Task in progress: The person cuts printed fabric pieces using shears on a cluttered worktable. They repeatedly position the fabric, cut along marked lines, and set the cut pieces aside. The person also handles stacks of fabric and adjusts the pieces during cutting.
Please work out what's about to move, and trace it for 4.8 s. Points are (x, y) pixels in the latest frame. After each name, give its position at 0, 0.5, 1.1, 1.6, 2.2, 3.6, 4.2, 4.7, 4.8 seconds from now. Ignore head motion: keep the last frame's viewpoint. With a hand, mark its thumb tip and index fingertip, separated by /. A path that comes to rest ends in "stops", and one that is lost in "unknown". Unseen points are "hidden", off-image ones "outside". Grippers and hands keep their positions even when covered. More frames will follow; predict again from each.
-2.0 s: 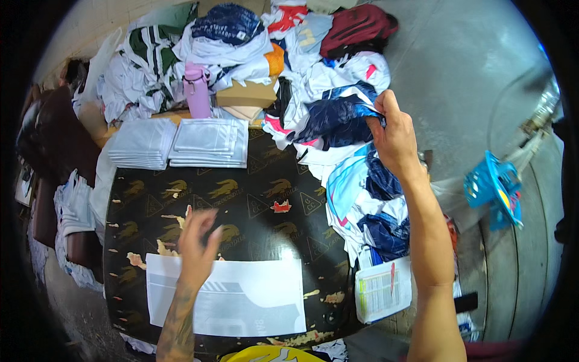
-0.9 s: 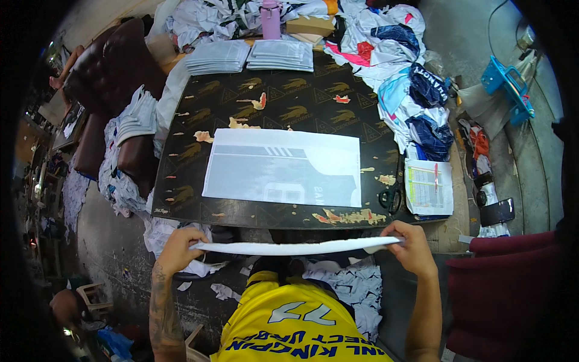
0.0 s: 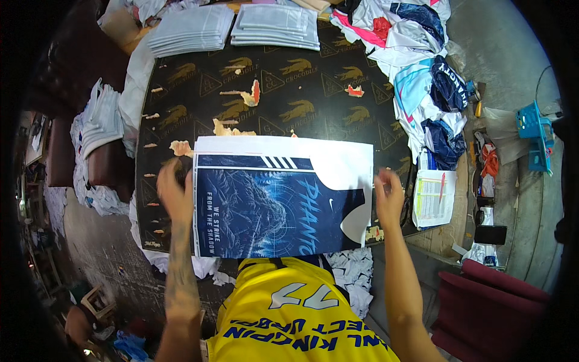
navy jersey front panel with white reverse: (280, 204) (279, 197) (285, 196) (286, 194) (282, 187) (281, 188) (285, 185) (297, 191) (300, 189)
left hand: (190, 175)/(176, 161) (205, 251)/(221, 244) (205, 176)/(204, 176) (208, 160)/(195, 153) (330, 198)/(332, 187) (190, 216)/(184, 217) (274, 206)/(269, 193) (350, 166)/(354, 164) (354, 167)/(360, 161)
right hand: (376, 182)/(381, 176) (340, 247)/(340, 245) (373, 192)/(376, 197) (362, 166)/(370, 172) (355, 219)/(361, 222) (377, 217)/(379, 219) (361, 222)/(364, 219) (361, 228)/(362, 233) (359, 228)/(361, 235)

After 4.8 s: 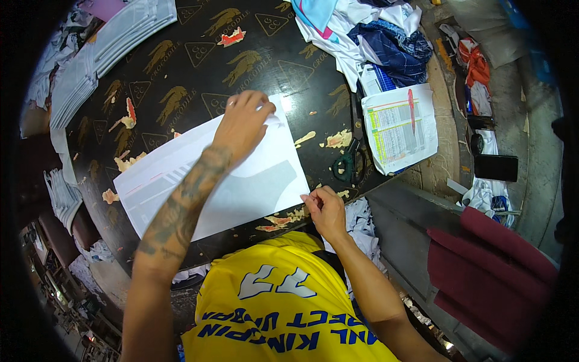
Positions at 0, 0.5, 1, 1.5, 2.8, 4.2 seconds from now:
navy jersey front panel with white reverse: (222, 176) (210, 175) (208, 177) (208, 174) (211, 166) (224, 171)
green-handled shears: (349, 154) (349, 154) (349, 154) (349, 154) (322, 266) (261, 225)
left hand: (266, 129)/(270, 119) (219, 195)/(209, 182) (149, 239)/(150, 242) (160, 244)/(154, 245) (264, 162)/(267, 153) (247, 205)/(264, 203)
right hand: (304, 197)/(312, 202) (308, 189)/(318, 195) (294, 205)/(303, 213) (272, 198)/(276, 208) (316, 288)/(329, 284) (229, 240)/(234, 250)

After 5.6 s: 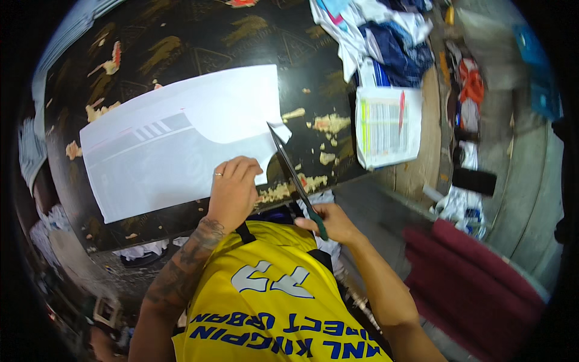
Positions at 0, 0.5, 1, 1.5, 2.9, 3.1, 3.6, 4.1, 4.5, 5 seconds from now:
navy jersey front panel with white reverse: (181, 147) (173, 149) (184, 154) (178, 153) (164, 158) (154, 153) (153, 165) stops
green-handled shears: (300, 188) (319, 124) (313, 123) (299, 137) (256, 157) (263, 118) (222, 103) (178, 114) (158, 117) (137, 121)
left hand: (250, 186)/(260, 170) (285, 176)/(276, 156) (285, 176)/(275, 157) (285, 176)/(277, 156) (210, 189)/(213, 174) (196, 160)/(187, 138) (205, 159)/(194, 139) (212, 159)/(198, 138) (212, 159)/(198, 140) (209, 159)/(195, 136)
right hand: (299, 220)/(318, 226) (351, 144)/(358, 131) (346, 144)/(352, 123) (328, 165)/(341, 139) (261, 195)/(288, 196) (284, 147)/(306, 131) (252, 123)/(273, 94) (202, 135)/(229, 100) (175, 140)/(196, 104) (153, 144)/(169, 107)

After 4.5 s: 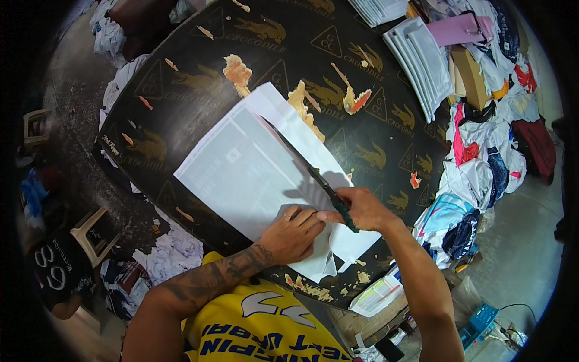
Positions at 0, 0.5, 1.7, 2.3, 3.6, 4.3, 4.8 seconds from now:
navy jersey front panel with white reverse: (258, 181) (257, 178) (306, 221) (299, 226) (298, 233) (297, 220) (295, 225)
green-handled shears: (317, 177) (301, 154) (263, 314) (286, 294) (317, 288) (334, 303) (356, 296)
left hand: (311, 244)/(319, 226) (313, 245)/(321, 223) (312, 251)/(323, 250) (298, 249)/(302, 245) (298, 234)/(311, 232) (303, 240)/(314, 238) (297, 282)/(306, 273)
right hand: (318, 218)/(346, 212) (303, 197)/(335, 191) (222, 298)/(215, 300) (232, 266)/(222, 266) (267, 252)/(239, 259) (302, 295)/(294, 304) (335, 293)/(344, 293)

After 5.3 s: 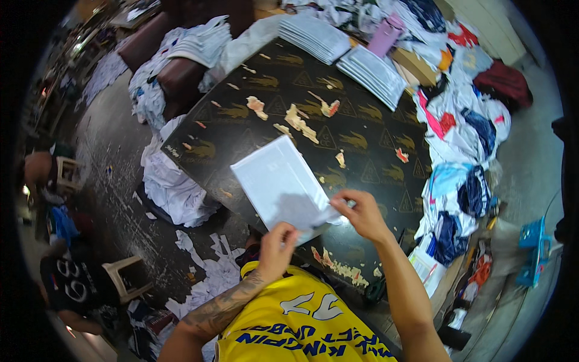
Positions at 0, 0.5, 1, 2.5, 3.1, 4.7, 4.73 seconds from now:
navy jersey front panel with white reverse: (285, 190) (280, 189) (270, 175) (378, 66) (378, 66) hidden hidden
large printed ALATA jersey sheet: hidden hidden hidden (413, 14) (434, 25) (291, 160) (292, 156)
left hand: (297, 230)/(294, 232) (276, 240)/(270, 232) (243, 175)/(232, 167) (330, 111)/(319, 89) (418, 131)/(408, 73) (267, 109)/(262, 83) (270, 106)/(266, 81)
right hand: (331, 204)/(336, 202) (325, 216)/(324, 206) (299, 167)/(307, 164) (428, 48)/(431, 44) (464, 80)/(463, 51) (323, 224)/(347, 207) (322, 225)/(346, 209)

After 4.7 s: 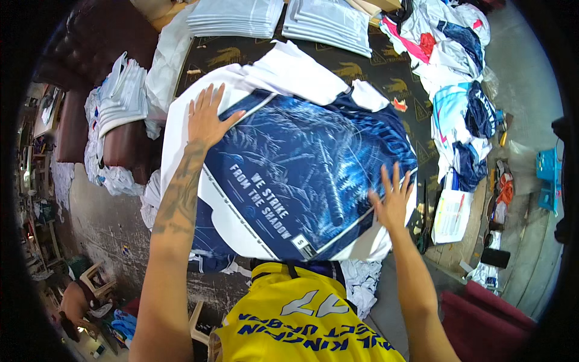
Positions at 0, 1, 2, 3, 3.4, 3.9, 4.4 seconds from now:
green-handled shears: (422, 231) (421, 226) (378, 259) (369, 247) (360, 235) (330, 199) (302, 167)
large printed ALATA jersey sheet: (289, 163) (302, 158) (326, 172) (323, 181) (312, 175) (295, 164) (287, 156)
left hand: (234, 120)/(212, 94) (353, 259)/(358, 242) (349, 254)/(346, 249) (346, 255)/(351, 247) (353, 263)/(352, 250) (353, 266)/(351, 253) (352, 252)/(350, 250)
right hand: (351, 210)/(367, 184) (416, 234)/(424, 228) (379, 281)/(378, 265) (371, 275)/(381, 272) (358, 260)/(367, 255) (333, 231)/(348, 229) (308, 207)/(327, 207)

